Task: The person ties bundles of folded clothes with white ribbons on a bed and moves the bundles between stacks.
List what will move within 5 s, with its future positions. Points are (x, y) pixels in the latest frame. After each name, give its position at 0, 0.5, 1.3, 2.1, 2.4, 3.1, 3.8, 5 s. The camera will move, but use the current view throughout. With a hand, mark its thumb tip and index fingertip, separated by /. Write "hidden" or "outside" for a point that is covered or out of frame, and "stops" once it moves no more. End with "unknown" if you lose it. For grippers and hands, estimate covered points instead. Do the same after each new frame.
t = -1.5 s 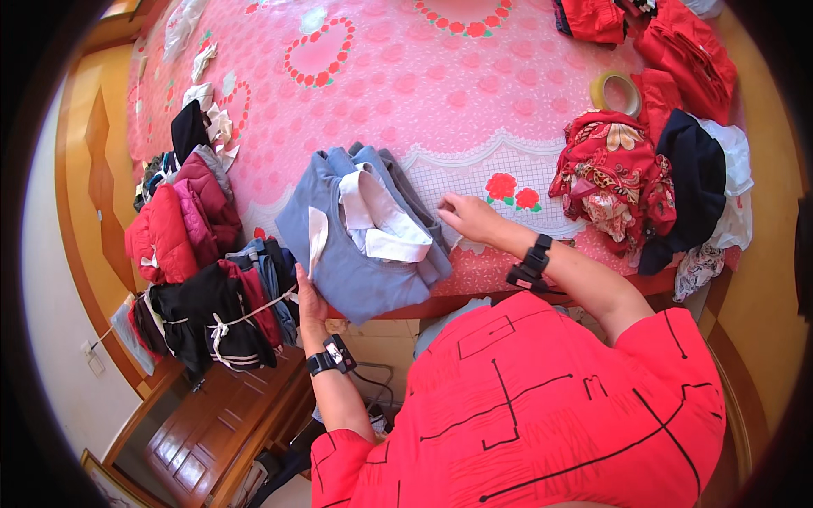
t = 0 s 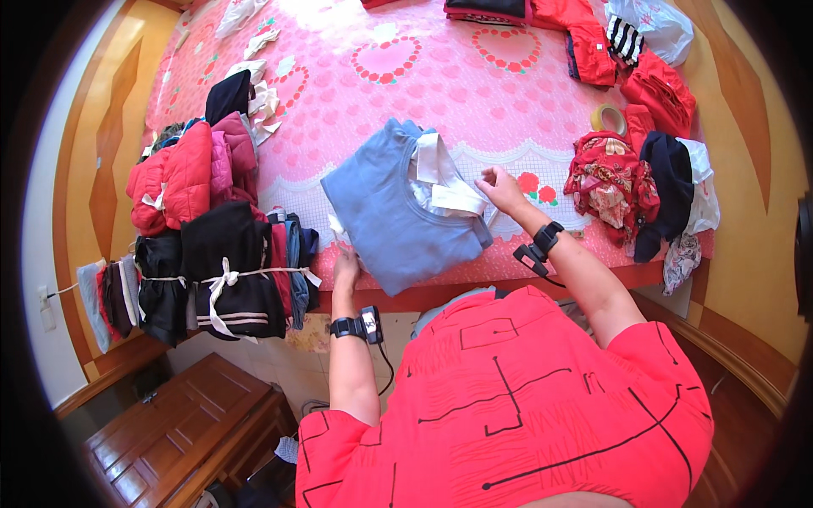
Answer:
stack of folded blue and gray sweaters: (404, 207) (406, 207) (423, 195) (438, 210) (418, 179) (434, 209) hidden (395, 205)
white cloth ribbon: (337, 226) (347, 235) (310, 226) (386, 166) (383, 172) (378, 186) (371, 195) (481, 150)
left hand: (351, 243)/(361, 255) (364, 226)/(380, 227) (357, 219)/(381, 218) (401, 158)/(425, 155) unknown
right hand: (478, 182)/(486, 172) (464, 163)/(454, 188) (493, 156)/(469, 174) (477, 160)/(458, 171) (454, 153)/(435, 165) (466, 173)/(456, 174) (512, 145)/(508, 138) (505, 128)/(506, 123)

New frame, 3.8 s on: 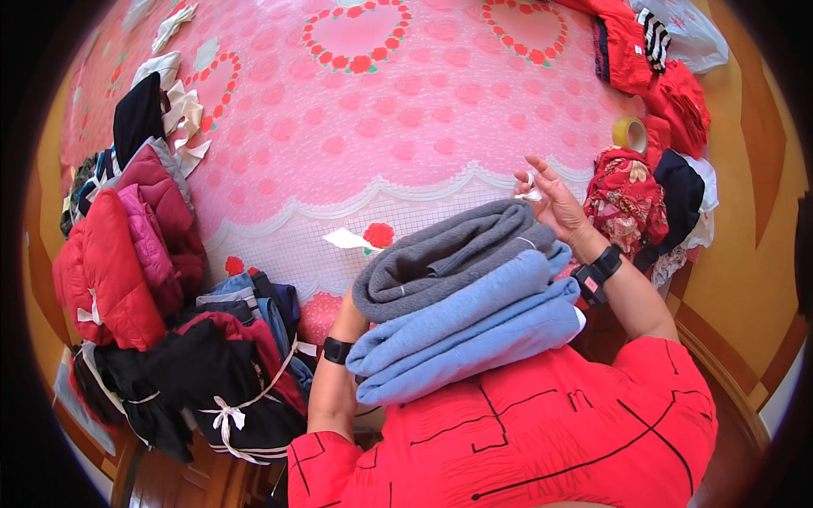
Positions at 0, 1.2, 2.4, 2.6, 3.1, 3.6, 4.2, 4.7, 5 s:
white cloth ribbon: (353, 240) (488, 166) (436, 168) (447, 156) (434, 184) (436, 198) (438, 178) (451, 149) (459, 128)
right hand: (538, 176)/(527, 158) (519, 139)/(519, 129) (436, 143)/(428, 104) (446, 115)/(437, 101) (444, 147)/(429, 152) (444, 153)/(435, 146) (476, 99)/(458, 105) (495, 73)/(481, 74) (521, 39)/(509, 40)

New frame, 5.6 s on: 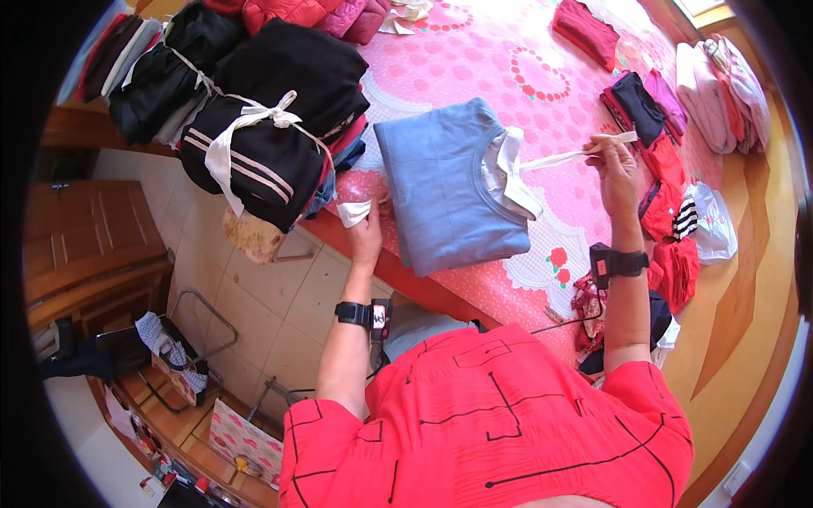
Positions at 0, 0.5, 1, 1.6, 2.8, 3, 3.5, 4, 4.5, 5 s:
white cloth ribbon: (540, 163) (483, 185) (473, 188) (405, 173) (430, 171) (428, 179) (420, 174) (421, 175) (424, 177) (420, 184)
left hand: (375, 198)/(379, 195) (379, 194)/(388, 190) (386, 196)/(398, 201) (415, 176)/(415, 179) (426, 186)/(417, 173) (420, 183)/(418, 167) (420, 167)/(418, 175) (417, 180)/(405, 168) (422, 181)/(417, 165) (413, 193)/(404, 192)
right hand: (610, 141)/(593, 137) (428, 204)/(428, 200) (417, 197)/(425, 199) (424, 196)/(423, 192) (429, 153)/(435, 158) (445, 149)/(448, 154) (422, 178)/(429, 170) (432, 176)/(438, 177) stops

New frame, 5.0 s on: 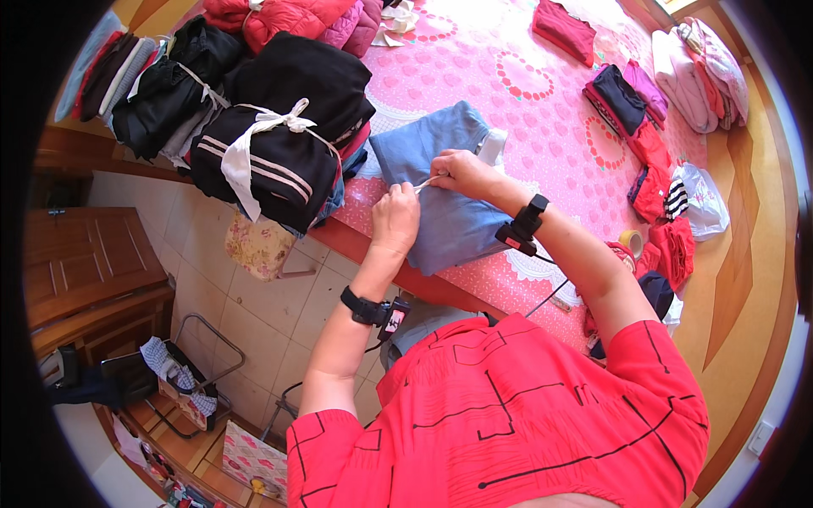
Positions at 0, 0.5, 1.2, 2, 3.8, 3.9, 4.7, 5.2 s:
white cloth ribbon: (423, 185) (425, 189) (427, 188) (423, 189) (412, 194) stops
left hand: (417, 194)/(408, 195) (410, 207)/(401, 210) (414, 187)/(421, 203) (396, 181)/(415, 187) (409, 189)/(406, 192) (411, 189)/(407, 189) (406, 190)/(402, 190) (410, 194)/(403, 197)
right hand: (435, 182)/(436, 176) (439, 176)/(446, 170) (425, 145)/(437, 161) (430, 143)/(433, 160) (424, 190)/(424, 184) (423, 184)/(421, 179) (410, 185)/(406, 182) (416, 188)/(414, 181)

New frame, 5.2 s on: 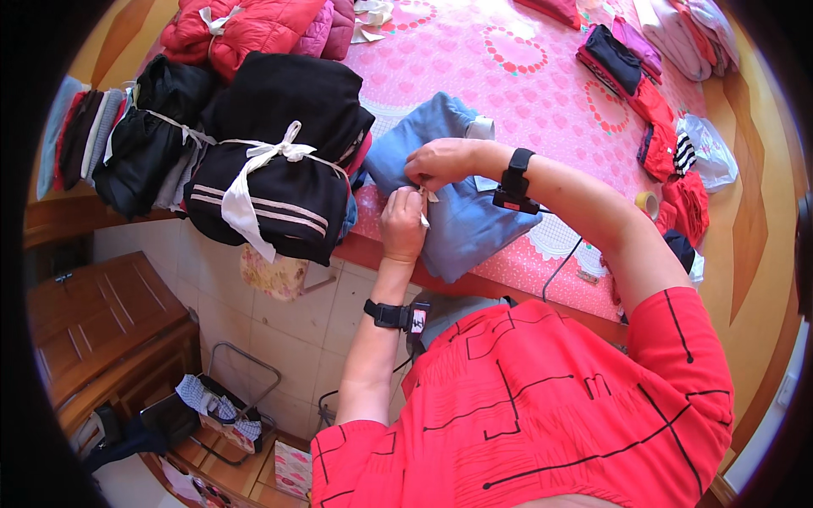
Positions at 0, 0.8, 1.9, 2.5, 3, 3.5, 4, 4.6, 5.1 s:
stack of folded blue and gray sweaters: (451, 189) (451, 189) (451, 189) (451, 189) (451, 189) (456, 187) (484, 228) (489, 223) (489, 223)
white cloth ribbon: (424, 196) (423, 191) (422, 195) (423, 197) (424, 196) (481, 248) stops
left hand: (424, 196)/(417, 200) (400, 204)/(403, 202) (405, 187)/(409, 192) (405, 205)/(405, 210) (393, 203)/(394, 203) (377, 164)/(388, 161) (421, 275)/(409, 265) (485, 175)/(487, 159) (477, 175)/(473, 161)
right hand: (428, 188)/(425, 181) (431, 209)/(432, 211) (420, 202)/(424, 212) (423, 208)/(434, 213) (436, 219)/(431, 202) (504, 241)/(497, 246) (547, 237)/(552, 225) (509, 183)/(509, 167) (503, 180)/(506, 169)

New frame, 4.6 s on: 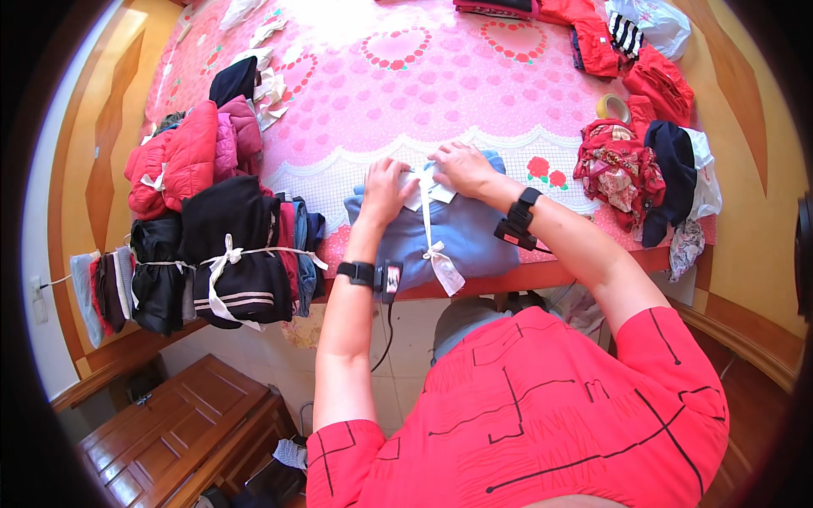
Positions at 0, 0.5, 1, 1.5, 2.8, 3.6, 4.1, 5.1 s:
stack of folded blue and gray sweaters: (432, 225) (432, 225) (432, 225) (432, 225) (432, 225) (432, 225) (433, 221) (460, 309)
left hand: (412, 181)/(405, 166) (408, 183)/(399, 173) (409, 175)/(396, 175) (405, 168)/(392, 167) (442, 167)/(434, 166) (401, 219)/(379, 185) (388, 247)/(373, 229) (418, 346)/(420, 325)
right hand: (438, 175)/(432, 160) (434, 175)/(434, 162) (424, 168)/(435, 163) (431, 163)/(438, 155) (463, 240)/(450, 219) (470, 197)/(470, 162) (488, 219)/(500, 199) (519, 280)/(506, 277)

